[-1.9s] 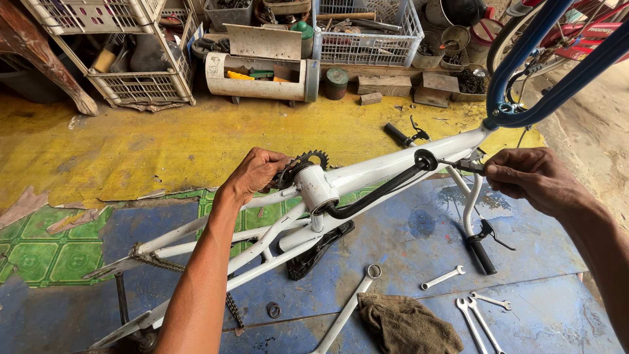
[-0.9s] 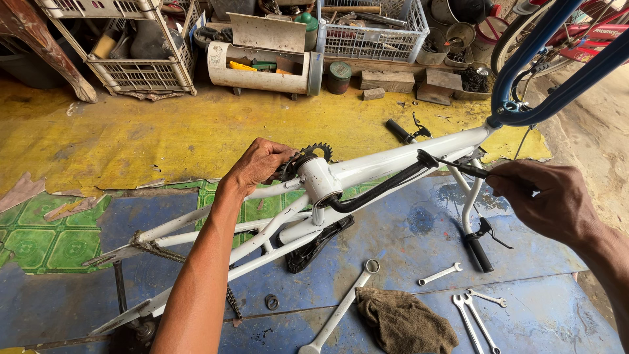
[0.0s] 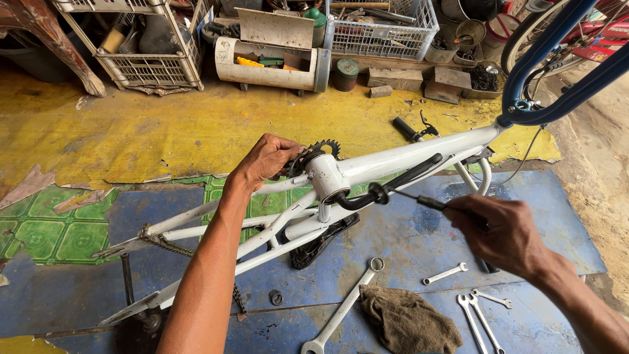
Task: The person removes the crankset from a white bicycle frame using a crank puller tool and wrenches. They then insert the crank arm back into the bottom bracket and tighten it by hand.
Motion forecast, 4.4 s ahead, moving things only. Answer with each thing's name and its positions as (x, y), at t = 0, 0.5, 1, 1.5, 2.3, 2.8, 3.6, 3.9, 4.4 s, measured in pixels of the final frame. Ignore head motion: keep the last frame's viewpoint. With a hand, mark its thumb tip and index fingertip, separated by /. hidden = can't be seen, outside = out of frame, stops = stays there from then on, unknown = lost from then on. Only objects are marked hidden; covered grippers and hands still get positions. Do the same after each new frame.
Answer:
black-handled screwdriver: (425, 201) (367, 260) (338, 296) (315, 323) stops
dark metal bearing ring: (378, 193) (340, 199) stops
dirty brown rag: (409, 320) (409, 320) (405, 320) (392, 316) (426, 315) (389, 302) (419, 287) (409, 293) (407, 293)
right hand: (453, 217)/(448, 213) (391, 269)/(386, 268) (394, 323)/(394, 295) (409, 314)/(410, 320) (442, 296)/(428, 294) (371, 328)/(377, 299) (466, 261)/(450, 262) (458, 264)/(450, 270) (454, 275)/(427, 271)

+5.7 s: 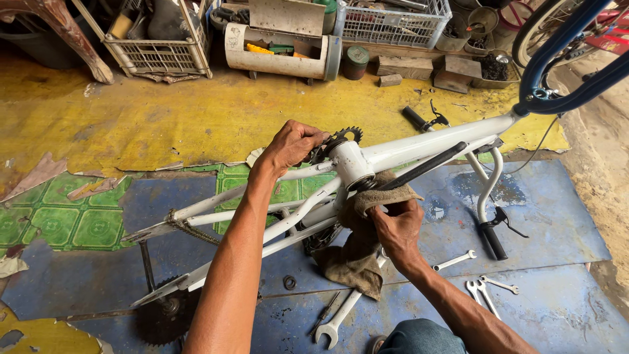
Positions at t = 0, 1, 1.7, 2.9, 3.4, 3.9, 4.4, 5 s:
black crankset with chainring: (405, 178) (419, 181) (414, 183) (405, 187) (403, 187) (405, 185) stops
dirty brown rag: (362, 236) (358, 239) (361, 239) (363, 239) (369, 275) stops
right hand: (370, 200)/(376, 195) (370, 200)/(380, 195) (366, 207)/(379, 200) (386, 224)/(393, 216) (373, 222)/(392, 205) (359, 200)/(374, 189) stops

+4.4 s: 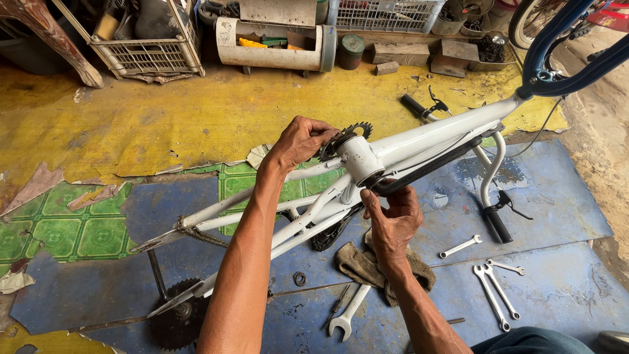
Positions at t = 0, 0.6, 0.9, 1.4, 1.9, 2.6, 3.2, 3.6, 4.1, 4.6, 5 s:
left hand: (335, 134)/(337, 135) (335, 133)/(336, 135) (336, 133)/(336, 135) (339, 131)/(340, 132) (337, 133)/(338, 133) (340, 135)/(341, 137) (345, 140)/(343, 145) (346, 137)/(345, 141) stops
right hand: (365, 191)/(381, 183) (370, 190)/(383, 183) (364, 191)/(377, 184) (368, 190)/(382, 180) (364, 194)/(380, 182) (368, 195)/(383, 184) (367, 197)/(388, 180) (370, 191)/(382, 180) (370, 193)/(387, 179) (372, 191)/(387, 181) (377, 186)/(379, 185)

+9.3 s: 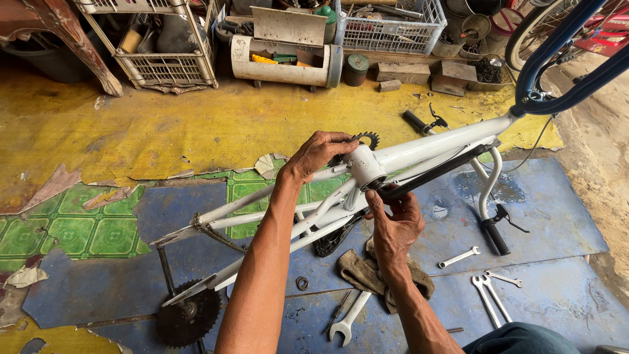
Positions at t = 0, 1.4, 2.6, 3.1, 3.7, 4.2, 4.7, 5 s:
right hand: (371, 194)/(383, 188) (369, 196)/(386, 184) (373, 190)/(388, 188) (379, 188)/(382, 191) (379, 188)/(382, 192) (390, 183)/(378, 195) (386, 184)/(381, 195) (380, 187)/(382, 189)

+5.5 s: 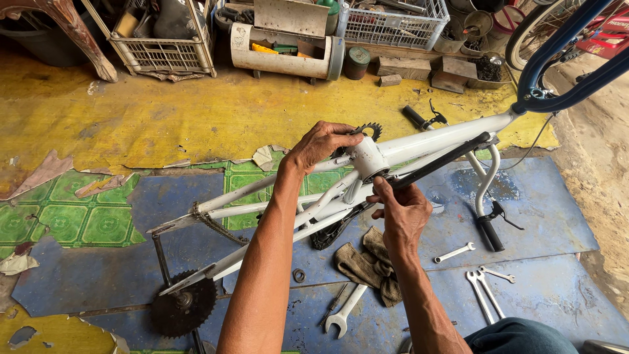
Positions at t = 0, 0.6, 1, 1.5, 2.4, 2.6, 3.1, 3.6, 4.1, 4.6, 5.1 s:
right hand: (380, 181)/(383, 184) (394, 176)/(379, 190) (395, 174)/(377, 193) (378, 182)/(384, 184) (387, 178)/(380, 191) (394, 176)/(378, 191) (377, 182)/(385, 182) (374, 187)/(392, 174) (381, 186)/(392, 179) (384, 182)/(390, 182) (379, 183)/(393, 177)

